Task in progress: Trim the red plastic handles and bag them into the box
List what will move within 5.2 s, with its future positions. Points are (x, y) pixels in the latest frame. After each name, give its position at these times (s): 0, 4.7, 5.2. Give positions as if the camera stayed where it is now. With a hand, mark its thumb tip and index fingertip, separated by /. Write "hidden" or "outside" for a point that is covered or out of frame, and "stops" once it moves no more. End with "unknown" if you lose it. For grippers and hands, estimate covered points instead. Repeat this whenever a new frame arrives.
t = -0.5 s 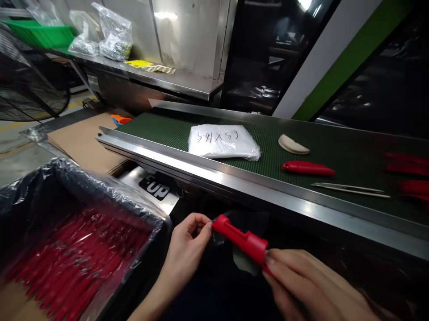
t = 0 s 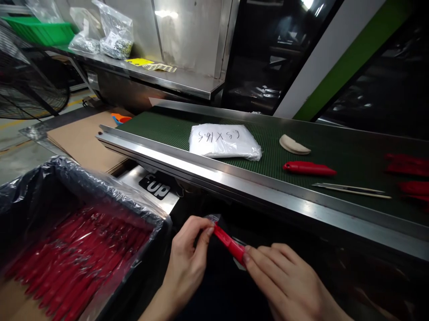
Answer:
right hand: (268, 275)/(245, 267) (238, 144)/(242, 144) (262, 119)/(261, 127)

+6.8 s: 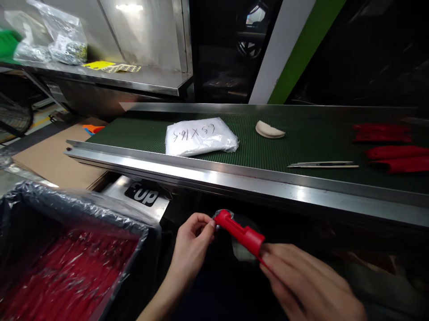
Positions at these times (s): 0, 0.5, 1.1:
red plastic handle: (241, 235) (223, 239) (218, 222)
small clear plastic bag: (220, 219) (205, 219) (200, 214)
left hand: (215, 219)/(214, 226) (203, 222)/(206, 224) (203, 233)/(208, 235)
right hand: (274, 273)/(259, 262) (248, 263)/(230, 257) (239, 243)/(231, 236)

